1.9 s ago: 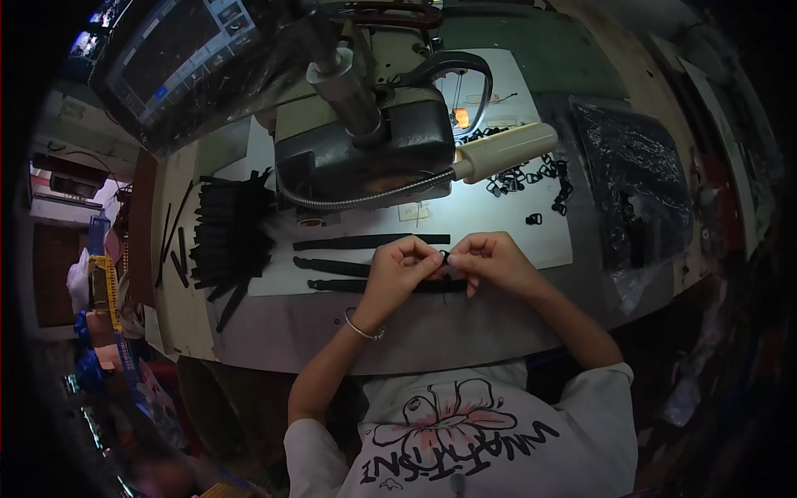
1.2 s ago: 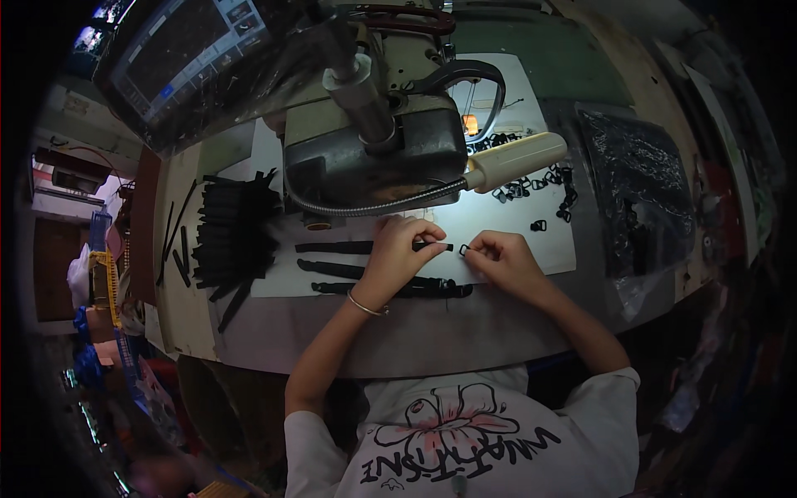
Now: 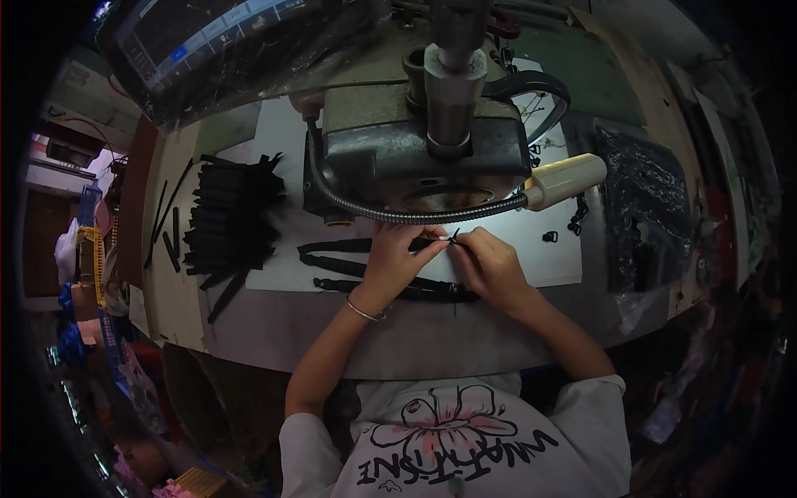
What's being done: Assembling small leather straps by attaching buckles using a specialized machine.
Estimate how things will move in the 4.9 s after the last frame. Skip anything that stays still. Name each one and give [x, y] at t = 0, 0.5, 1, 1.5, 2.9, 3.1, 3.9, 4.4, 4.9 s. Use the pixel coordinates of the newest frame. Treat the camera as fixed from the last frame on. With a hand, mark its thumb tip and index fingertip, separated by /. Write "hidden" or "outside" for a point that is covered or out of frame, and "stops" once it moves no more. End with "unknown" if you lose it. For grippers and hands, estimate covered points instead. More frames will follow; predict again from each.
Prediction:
black leather strap: [367, 245] [362, 246] [349, 224] [353, 224] hidden hidden hidden [369, 230] [357, 308]
left hand: [442, 246]/[436, 233] [439, 257]/[439, 238] [407, 222]/[424, 206] [411, 222]/[432, 205] [406, 233]/[418, 207] [409, 234]/[418, 208] [420, 291]/[431, 260] [427, 263]/[454, 268] [362, 322]/[372, 336]
right hand: [460, 249]/[461, 243] [451, 249]/[455, 244] [447, 199]/[460, 193] [452, 206]/[463, 197] [456, 208]/[457, 200] [459, 206]/[461, 200] [457, 215]/[468, 213] [449, 272]/[451, 264] [325, 218]/[331, 211]

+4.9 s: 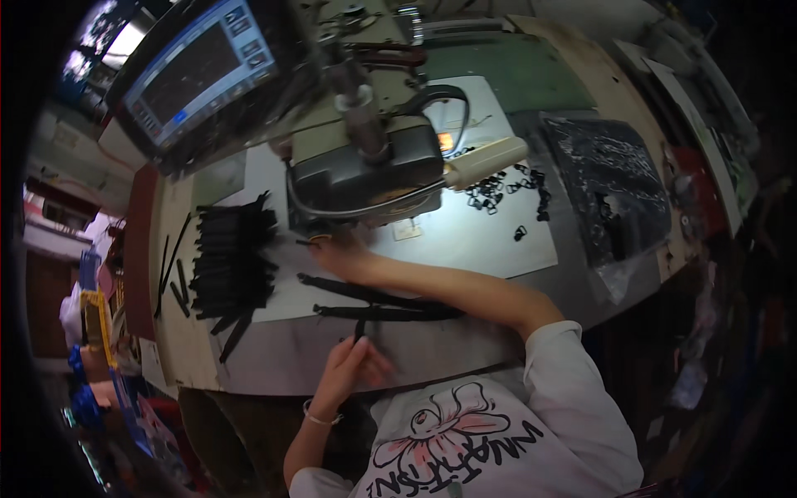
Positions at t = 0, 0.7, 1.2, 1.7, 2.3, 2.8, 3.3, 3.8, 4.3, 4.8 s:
black leather strap: [360, 326] [397, 263] [385, 261] [385, 261] [389, 263] [369, 262] [366, 264] [362, 261] [371, 258] [363, 261]
small black buckle: hidden hidden [328, 263] [328, 263] [329, 266] [318, 268] [314, 267] [308, 267] [308, 263] [310, 260]
small black buckle: [519, 233] [528, 238] [471, 251] [454, 265] [467, 260] [461, 234] [447, 242] [443, 246] [438, 252] [441, 255]
left hand: [365, 336]/[376, 349] [332, 265]/[318, 271] [456, 265]/[445, 256] [449, 267]/[441, 272] [458, 262]/[451, 254] [442, 244]/[435, 240] [440, 251]/[434, 248] [436, 256]/[430, 251] [439, 266]/[440, 240] [435, 265]/[433, 256]
right hand: [322, 248]/[326, 242] [499, 249]/[520, 229] [480, 239]/[475, 248] [458, 274]/[458, 276] [477, 265]/[479, 264] [469, 245]/[475, 245] [454, 255]/[464, 258] [455, 259]/[455, 251] stops

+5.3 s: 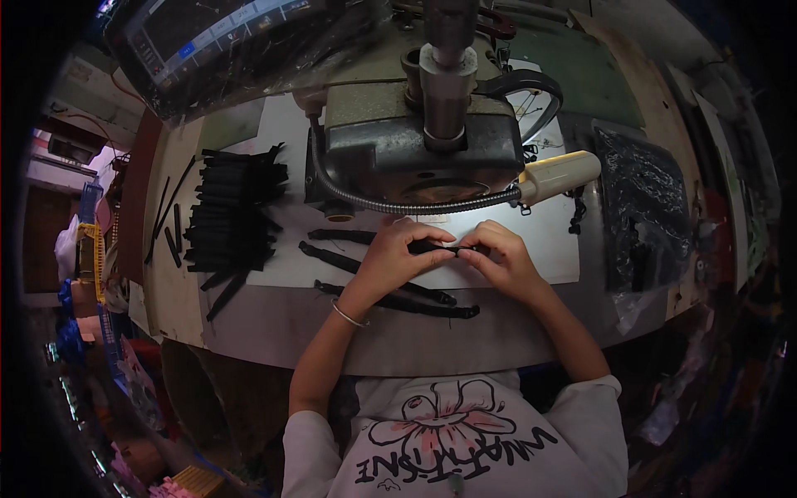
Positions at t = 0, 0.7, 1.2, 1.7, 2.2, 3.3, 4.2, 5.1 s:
black leather strap: [370, 238] [365, 234] [357, 225] [354, 220] [353, 214] [352, 215] [400, 230] [345, 283]
black strap with buckles: [354, 265] [354, 265] [354, 265] [354, 265] [354, 265] [354, 265] [354, 265] [358, 292]
black strap with buckles: [396, 303] [396, 303] [396, 303] [396, 303] [396, 303] [396, 303] [396, 303] [374, 307]
small black buckle: [313, 234] [309, 235] [305, 235] [306, 235] [305, 213] [303, 217] [304, 210] [300, 276]
small black buckle: [473, 249] [471, 241] hidden hidden hidden hidden [441, 216] [449, 260]
left hand: [447, 258]/[443, 244] [436, 247]/[436, 233] [409, 225]/[428, 208] [412, 223]/[432, 208] [405, 231]/[433, 207] [407, 236]/[427, 208] [425, 225]/[419, 216] [246, 278]/[233, 276]
right hand: [462, 256]/[466, 249] [457, 242]/[461, 240] [450, 202]/[455, 196] [451, 204]/[459, 192] [450, 206]/[453, 195] [451, 204]/[454, 189] [448, 210]/[449, 213] [426, 310]/[406, 285]

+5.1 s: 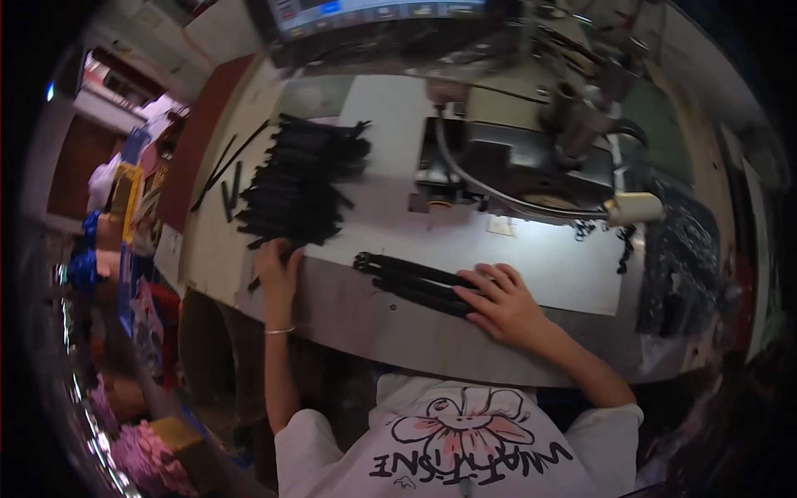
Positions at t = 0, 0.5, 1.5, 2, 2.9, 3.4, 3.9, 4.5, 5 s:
black leather strap: [280, 259] [271, 244] [448, 244] [445, 243] [443, 242] [456, 245] [474, 250] [444, 240] [443, 241]
black strap with buckles: [421, 284] [474, 294] stops
black strap with buckles: [433, 301] [453, 315] stops
small black buckle: [512, 272] [511, 296] stops
small black buckle: hidden hidden [521, 274] [500, 300] [501, 275] [512, 284] [533, 279] [521, 273] [529, 258]
left hand: [299, 248]/[287, 244] [294, 251]/[292, 248] [514, 275]/[511, 273] [491, 299]/[486, 293] [454, 259]/[448, 234] [475, 257]/[471, 246] [497, 271]/[496, 253] [506, 269]/[496, 261] [510, 260]/[505, 253]
right hand: [475, 316]/[463, 288] [556, 261]/[559, 253] [527, 273]/[522, 273] [504, 315]/[504, 309] [508, 275]/[509, 276] [518, 285]/[517, 284] [538, 282]/[540, 280] [529, 278]/[531, 276] [531, 263]/[533, 265]

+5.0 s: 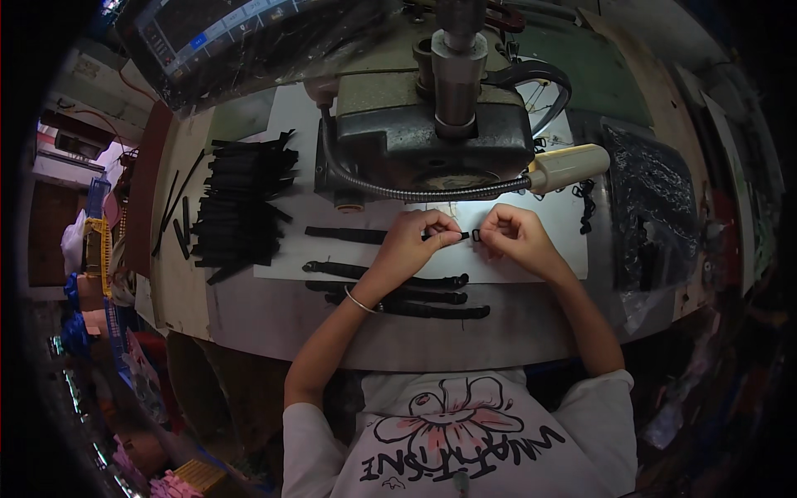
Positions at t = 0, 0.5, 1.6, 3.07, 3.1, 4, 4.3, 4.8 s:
black leather strap: [380, 237] [378, 238] [379, 240] [403, 204] [404, 204] [370, 207] stops
small black buckle: [477, 235] [465, 231] [463, 225] [462, 203] [463, 202] hidden hidden hidden
left hand: [458, 240]/[452, 234] [456, 233]/[453, 227] [454, 232]/[447, 227] [401, 215]/[395, 196] [404, 214]/[398, 195] [416, 217]/[437, 198] [420, 218]/[440, 198] [423, 218]/[439, 201]
right hand: [480, 240]/[482, 241] [468, 239]/[477, 237] [465, 236]/[469, 230] [459, 191]/[470, 190] [457, 192]/[468, 188] [454, 195]/[465, 197] [459, 194]/[469, 188] [460, 197]/[467, 186]

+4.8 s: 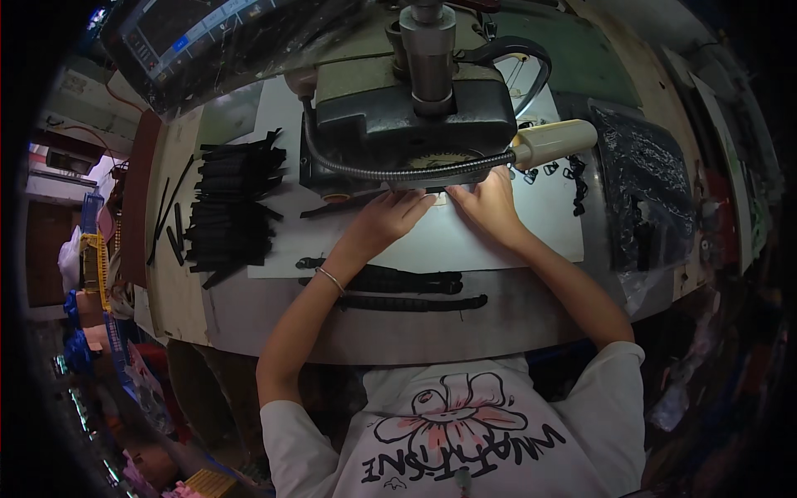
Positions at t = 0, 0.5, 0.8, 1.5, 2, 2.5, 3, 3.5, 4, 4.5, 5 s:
black leather strap: [361, 200] [353, 202] [354, 201] [416, 192] [408, 200] [407, 200] [407, 200] [401, 216] [375, 239] [374, 242] [394, 226]
small black buckle: hidden hidden hidden hidden hidden hidden hidden [439, 231] [409, 275] hidden hidden
left hand: [414, 210]/[429, 191] [409, 208]/[425, 192] [407, 206]/[421, 192] [399, 219]/[436, 199] [396, 223]/[435, 197] [396, 226]/[435, 200] [407, 217]/[427, 197] [424, 234]/[423, 225] [390, 275]/[394, 266] [292, 274]/[293, 276] [300, 228]/[324, 219]
right hand: [450, 186]/[456, 175] [454, 190]/[456, 182] [449, 189]/[468, 194] [450, 193]/[452, 187] [455, 191]/[455, 184] [456, 189]/[462, 186] [454, 192]/[458, 184] [447, 233]/[452, 227] [313, 196]/[313, 194] [425, 221]/[429, 218] [492, 194]/[500, 176]

